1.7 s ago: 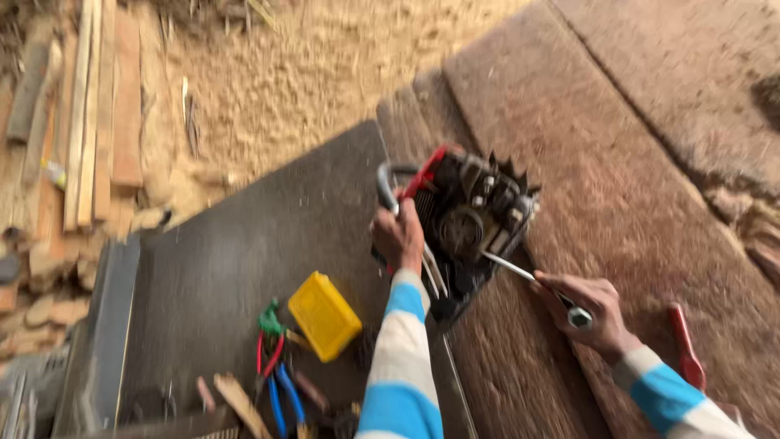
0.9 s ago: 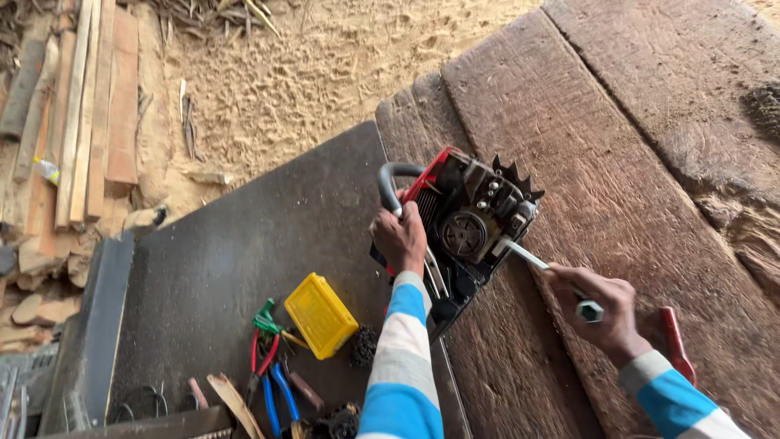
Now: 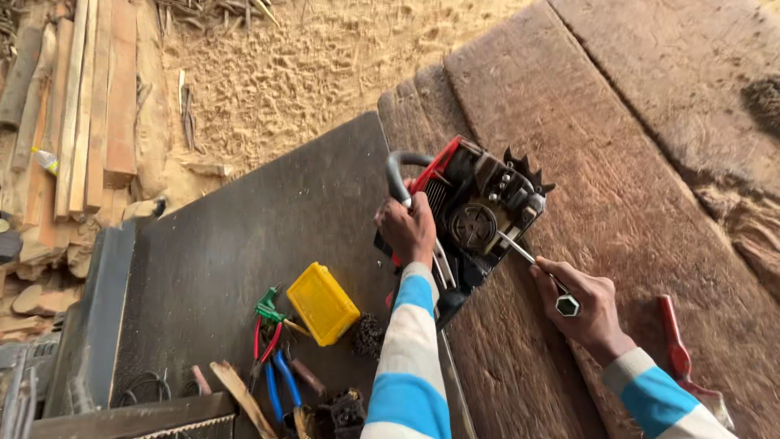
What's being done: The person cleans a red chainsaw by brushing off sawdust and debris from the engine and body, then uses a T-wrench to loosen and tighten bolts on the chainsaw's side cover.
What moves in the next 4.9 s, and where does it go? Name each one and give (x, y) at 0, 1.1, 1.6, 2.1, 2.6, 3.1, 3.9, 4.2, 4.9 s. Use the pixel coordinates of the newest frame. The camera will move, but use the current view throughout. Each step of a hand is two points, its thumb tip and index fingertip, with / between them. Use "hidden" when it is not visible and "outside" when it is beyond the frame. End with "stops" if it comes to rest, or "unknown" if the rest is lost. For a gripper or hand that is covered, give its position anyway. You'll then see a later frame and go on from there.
metal T-wrench: (541, 268) (555, 270) (564, 254) (575, 263) (569, 257) (577, 265) (566, 251) (611, 270) (563, 252)
left hand: (416, 200)/(411, 192) (418, 203)/(410, 194) (424, 204)/(413, 193) (427, 204)/(415, 192) (424, 206)/(416, 195) (425, 206)/(415, 194) (425, 208)/(416, 200) (434, 207)/(417, 193) (438, 208)/(425, 194)
right hand: (549, 277)/(547, 264) (559, 276)/(555, 258) (564, 263)/(557, 249) (570, 267)/(567, 256) (562, 258)/(560, 250) (566, 258)/(561, 259) (560, 245)/(573, 256) (609, 271)/(605, 259) (571, 263)/(564, 248)

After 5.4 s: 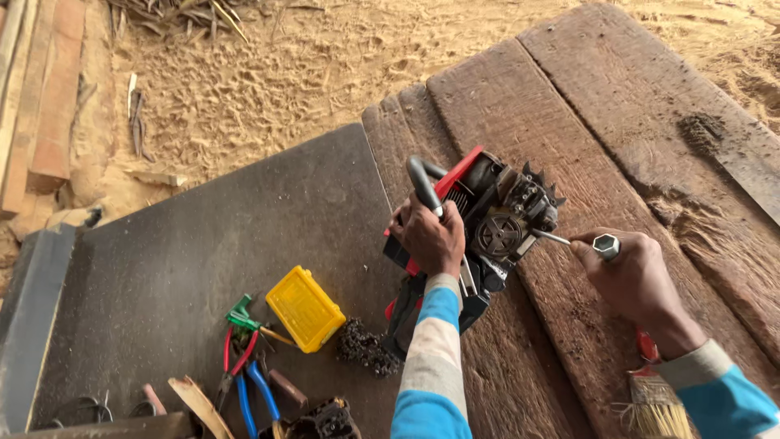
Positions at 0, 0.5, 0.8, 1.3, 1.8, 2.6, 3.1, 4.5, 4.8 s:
red chainsaw: (477, 229) (482, 227) (483, 227) (483, 225) (487, 233) (491, 228) (491, 234) stops
metal T-wrench: (575, 244) (579, 244) (578, 247) (578, 234) (596, 243) (594, 252) (569, 296) (564, 278) (538, 299)
left hand: (443, 202)/(430, 195) (451, 200)/(435, 187) (450, 201)/(434, 191) (459, 198)/(442, 190) (465, 206)/(448, 198) (474, 202)/(452, 196) (467, 200)/(448, 190) stops
right hand: (584, 245)/(577, 242) (586, 247)/(580, 240) (582, 249)/(577, 244) (591, 244)/(583, 232) (601, 249)/(593, 252) (595, 267)/(585, 255) (581, 287)/(572, 277) (578, 295)/(564, 276) (543, 318)/(535, 286)

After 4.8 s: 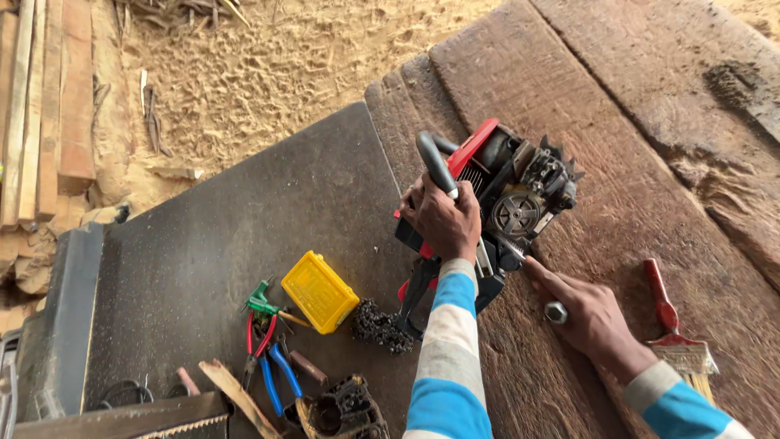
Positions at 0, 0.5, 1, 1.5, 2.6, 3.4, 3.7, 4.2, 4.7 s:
red chainsaw: (487, 211) (463, 208) (459, 208) (459, 208) (461, 202) (457, 204) (456, 205) stops
metal T-wrench: (536, 274) (565, 228) (546, 244) (543, 250) (532, 251) (547, 236) (541, 228) (528, 228) (527, 225)
left hand: (457, 184)/(439, 171) (420, 183)/(415, 173) (415, 183)/(413, 174) (413, 178)/(408, 171) (413, 180)/(411, 172) (411, 179)/(410, 176) (414, 178)/(406, 172) stops
right hand: (542, 293)/(532, 262) (563, 238)/(559, 231) (550, 246)/(547, 237) (544, 247)/(541, 237) (537, 257)/(534, 246) (578, 246)/(541, 232) (580, 236)/(531, 227) (559, 236)/(511, 227) (558, 236)/(517, 224)

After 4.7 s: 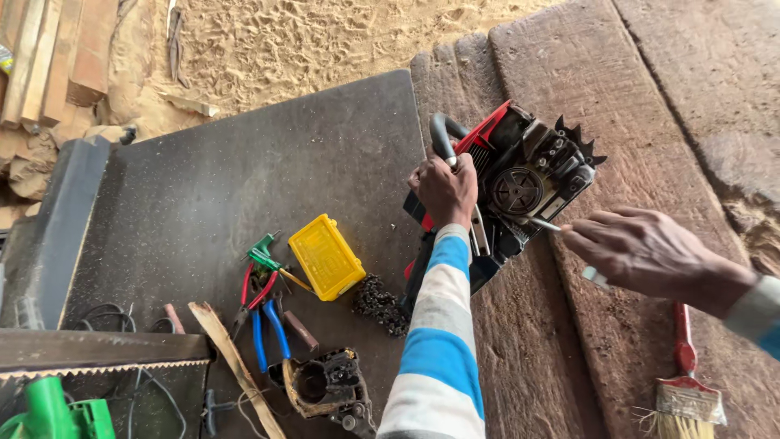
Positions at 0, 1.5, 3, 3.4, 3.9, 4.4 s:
red chainsaw: (494, 191) (500, 191) (500, 196) (496, 195) (495, 203) (525, 214)
metal T-wrench: (568, 233) (570, 245) (611, 242) (602, 214) (598, 242) (599, 276)
left hand: (459, 158)/(451, 148) (462, 155)/(452, 148) (455, 161)/(450, 161) (449, 168)/(443, 165) (451, 172)/(444, 171) (493, 185)/(477, 180)
right hand: (598, 251)/(559, 231) (606, 276)/(560, 248) (604, 244)/(605, 236) (592, 238)/(586, 230) (598, 265)/(591, 257) (605, 288)/(601, 281)

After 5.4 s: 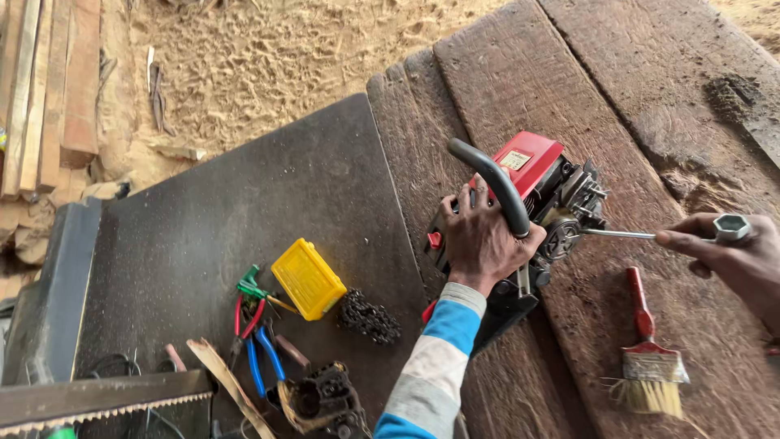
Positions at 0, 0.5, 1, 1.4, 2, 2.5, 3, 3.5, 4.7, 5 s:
red chainsaw: (512, 217) (564, 241) (580, 224) (583, 224) (580, 226) stops
metal T-wrench: (664, 237) (668, 242) (664, 250) (638, 234) (610, 254) (601, 284) (601, 290) (601, 290) (632, 279) (621, 281)
left hand: (537, 224)/(505, 174) (602, 306)/(576, 226) (561, 224)/(531, 191) (555, 225)/(531, 191) (552, 228)/(531, 195) (551, 232)/(532, 196) (557, 230)/(530, 199) (562, 229)/(534, 198) (557, 232)/(535, 200) (556, 232)/(534, 199)
right hand: (670, 240)/(672, 242) (687, 244)/(681, 236) (686, 253)/(675, 240) (646, 235)/(667, 253) (634, 258)/(628, 258) (614, 280)/(614, 275) (621, 289)/(621, 273) (626, 303)/(619, 278) (641, 280)/(623, 264) (619, 283)/(593, 267)

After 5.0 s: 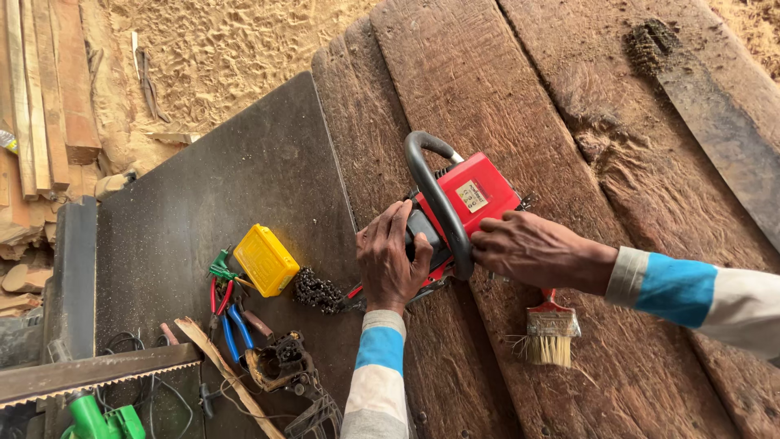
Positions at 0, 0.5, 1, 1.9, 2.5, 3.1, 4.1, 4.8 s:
red chainsaw: (444, 226) (442, 229) (440, 224) (440, 228) (440, 232) (439, 238) (414, 228) (409, 230)
metal T-wrench: (509, 261) (494, 265) (499, 239) (539, 238) (615, 212) (588, 240) stops
red-handled paintbrush: (550, 310) (550, 310) (550, 310) (550, 310) (550, 310) (553, 309) (533, 260) (442, 320)
left hand: (419, 230)/(407, 200) (420, 231)/(406, 202) (418, 230)/(405, 202) (418, 234)/(404, 202) (428, 235)/(403, 205) (478, 273)/(420, 208) (425, 232)/(404, 209) (411, 221)/(400, 203)
right hand: (500, 264)/(483, 250) (499, 252)/(488, 243) (506, 241)/(498, 237) (542, 239)/(547, 258) (589, 241)/(622, 220) (538, 286)/(558, 294) (536, 270)/(529, 260) (445, 336)/(434, 305)

